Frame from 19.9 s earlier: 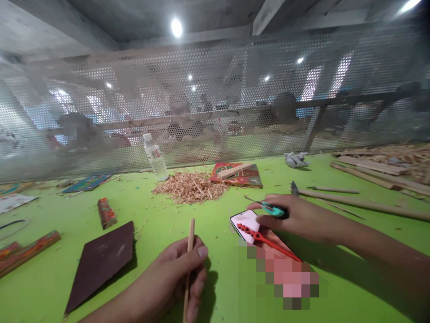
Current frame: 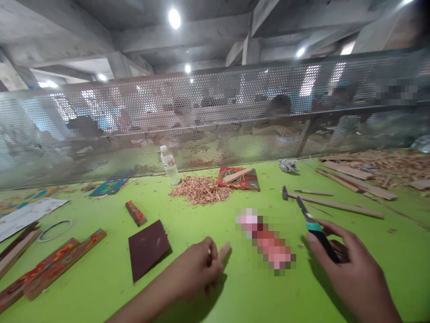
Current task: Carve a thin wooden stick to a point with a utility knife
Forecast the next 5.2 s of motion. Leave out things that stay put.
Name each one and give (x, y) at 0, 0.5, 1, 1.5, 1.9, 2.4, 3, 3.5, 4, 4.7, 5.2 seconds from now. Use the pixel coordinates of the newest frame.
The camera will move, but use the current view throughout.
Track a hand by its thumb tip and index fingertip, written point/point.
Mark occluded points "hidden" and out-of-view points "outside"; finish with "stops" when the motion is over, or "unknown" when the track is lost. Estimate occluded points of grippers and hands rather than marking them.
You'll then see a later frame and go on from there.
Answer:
thin wooden stick: (220, 260) (206, 238) (209, 239) (207, 236) (207, 234) (206, 233) (209, 235) (209, 233) (206, 229) stops
black and teal utility knife: (318, 231) (242, 190) (240, 205) (237, 210) (236, 213) (236, 213) (235, 213) (236, 214) (235, 215) (234, 218) (227, 227)
left hand: (226, 263)/(217, 259) (213, 230)/(217, 233) (216, 233)/(219, 234) (207, 226)/(218, 232) (207, 224)/(215, 231) (207, 223)/(216, 230) (210, 229)/(219, 228) (212, 229)/(218, 230) (207, 223)/(212, 232) (210, 235)/(220, 241) (214, 231)/(212, 243)
right hand: (311, 233)/(316, 223) (241, 195)/(237, 184) (239, 208)/(233, 198) (237, 213)/(230, 204) (236, 217)/(228, 207) (236, 217)/(228, 207) (236, 218)/(228, 208) (236, 218)/(229, 208) (236, 219)/(229, 208) (234, 222)/(227, 212) (228, 232)/(220, 221)

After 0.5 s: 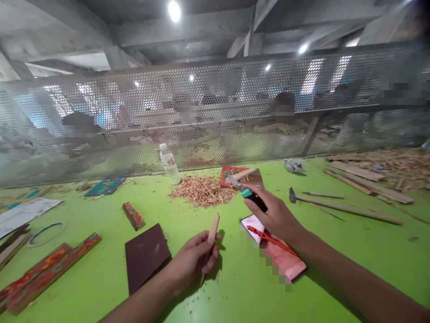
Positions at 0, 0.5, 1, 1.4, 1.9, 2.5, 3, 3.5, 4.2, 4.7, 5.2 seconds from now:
thin wooden stick: (210, 247) (213, 248) (210, 244) (210, 242) (210, 241) (212, 243) (213, 242) (209, 237) (213, 239) (213, 238) (210, 235)
black and teal utility knife: (249, 194) (246, 210) (243, 215) (242, 219) (242, 219) (241, 219) (242, 220) (241, 221) (239, 224) (232, 234) (230, 242)
left hand: (217, 238)/(221, 241) (220, 242)/(223, 242) (210, 232)/(222, 239) (210, 231)/(219, 238) (210, 230)/(220, 237) (214, 236)/(223, 235) (216, 237)/(222, 238) (210, 231)/(216, 241) (214, 244)/(226, 251) (219, 240)/(217, 254) (220, 240)/(219, 251)
right hand: (248, 199)/(243, 187) (246, 213)/(238, 202) (243, 219)/(235, 208) (243, 223)/(232, 212) (242, 224)/(233, 212) (242, 224)/(233, 212) (243, 225)/(234, 212) (243, 226)/(234, 213) (241, 230)/(231, 217) (234, 240)/(224, 227) (233, 249)/(221, 234)

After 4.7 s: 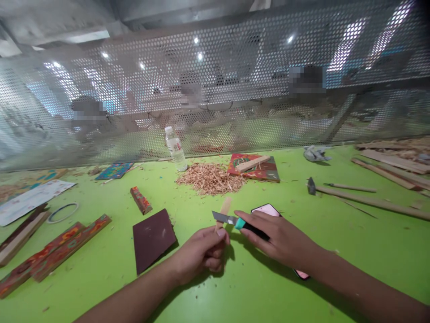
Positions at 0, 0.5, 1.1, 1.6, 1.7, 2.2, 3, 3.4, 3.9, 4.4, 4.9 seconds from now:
thin wooden stick: (220, 227) (218, 224) (219, 224) (218, 223) (218, 224) (215, 221) (213, 217) (216, 216) (222, 217) (230, 233) (233, 260)
black and teal utility knife: (242, 224) (239, 232) (237, 232) (236, 234) (236, 235) (232, 233) (228, 231) (231, 229) (239, 229) (261, 233) (253, 238)
left hand: (227, 230)/(224, 243) (228, 230)/(227, 240) (230, 230)/(229, 237) (230, 230)/(231, 238) (230, 230)/(232, 238) (224, 224)/(220, 261) (220, 220)/(222, 246) (222, 224)/(225, 244) (223, 227)/(230, 250) (235, 242)/(250, 260) (237, 237)/(238, 250)
right hand: (244, 231)/(232, 216) (242, 239)/(230, 223) (239, 240)/(229, 222) (238, 242)/(228, 223) (237, 243)/(228, 223) (234, 242)/(228, 222) (230, 240)/(225, 220) (232, 237)/(227, 220) (236, 232)/(227, 233) (244, 215)/(244, 231) (230, 239)/(236, 243)

